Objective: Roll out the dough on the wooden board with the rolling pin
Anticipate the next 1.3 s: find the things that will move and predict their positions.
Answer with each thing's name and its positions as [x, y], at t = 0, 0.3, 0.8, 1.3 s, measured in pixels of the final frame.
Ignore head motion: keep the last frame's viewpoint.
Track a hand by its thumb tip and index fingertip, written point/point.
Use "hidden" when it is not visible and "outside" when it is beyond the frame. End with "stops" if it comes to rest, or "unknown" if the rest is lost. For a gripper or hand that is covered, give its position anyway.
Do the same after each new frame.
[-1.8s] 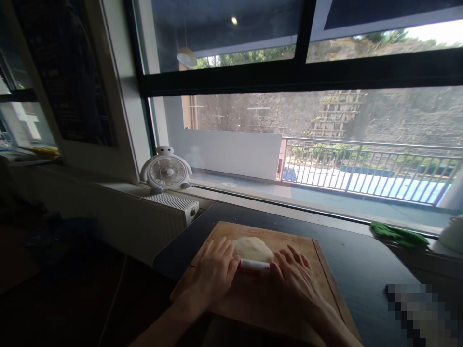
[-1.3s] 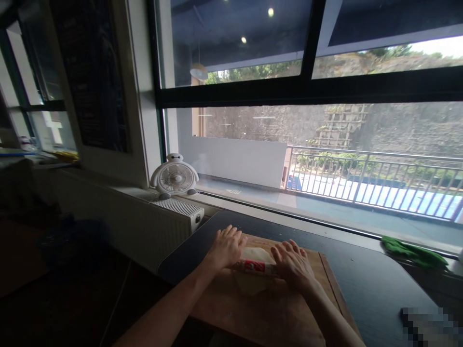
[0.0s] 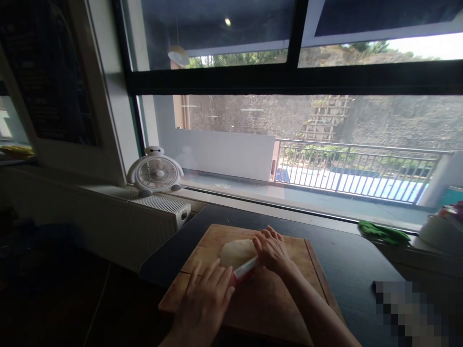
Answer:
wooden rolling pin with red and white label: [244, 269] [240, 266] [244, 272] [249, 283]
left hand: [229, 284]/[235, 269] [229, 278]/[233, 264] [229, 291]/[235, 274] [231, 309]/[244, 283]
right hand: [256, 239]/[255, 237] [248, 233]/[250, 232] [254, 238]/[252, 235] [264, 254]/[261, 251]

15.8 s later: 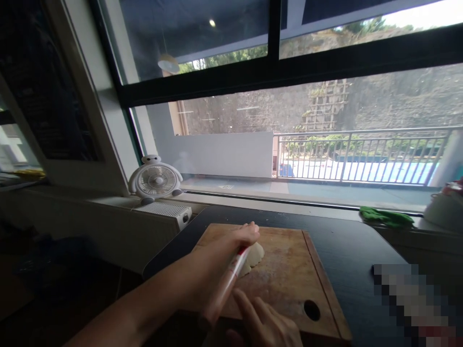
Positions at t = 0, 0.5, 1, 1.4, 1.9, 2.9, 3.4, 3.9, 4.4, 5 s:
wooden rolling pin with red and white label: hidden [244, 253] [238, 266] [227, 247] [232, 253] [245, 236] [229, 249] [228, 249] [241, 237] [233, 250]

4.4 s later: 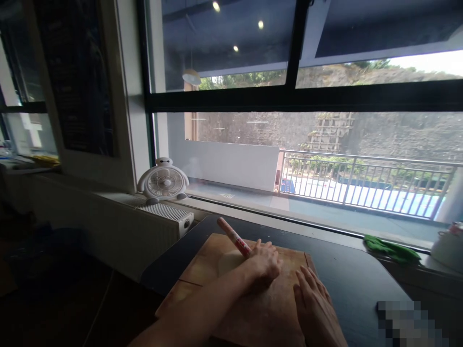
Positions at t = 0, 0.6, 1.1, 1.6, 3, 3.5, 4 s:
wooden rolling pin with red and white label: [245, 249] [236, 261] [223, 268] [240, 262] [253, 270] [257, 266] [261, 256]
left hand: [284, 263]/[279, 263] [252, 264]/[258, 265] [233, 274]/[242, 263] [249, 243]/[249, 250] [243, 262]/[250, 250] [254, 260]/[255, 250] [260, 240]/[258, 242]
right hand: [298, 287]/[297, 271] [271, 298]/[269, 281] [241, 316]/[227, 291] [262, 300]/[244, 275] [299, 297]/[286, 277] [294, 301]/[276, 275] [285, 277]/[275, 263]

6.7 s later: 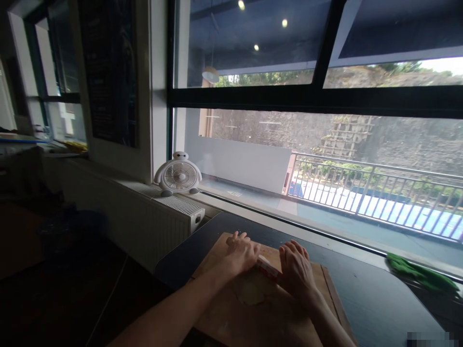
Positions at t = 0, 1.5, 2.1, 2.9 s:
wooden rolling pin with red and white label: [265, 266] [261, 254] [256, 272] [252, 277]
right hand: [283, 250]/[280, 255] [273, 253]/[271, 241] [271, 281]/[275, 263] [282, 299]/[271, 277]

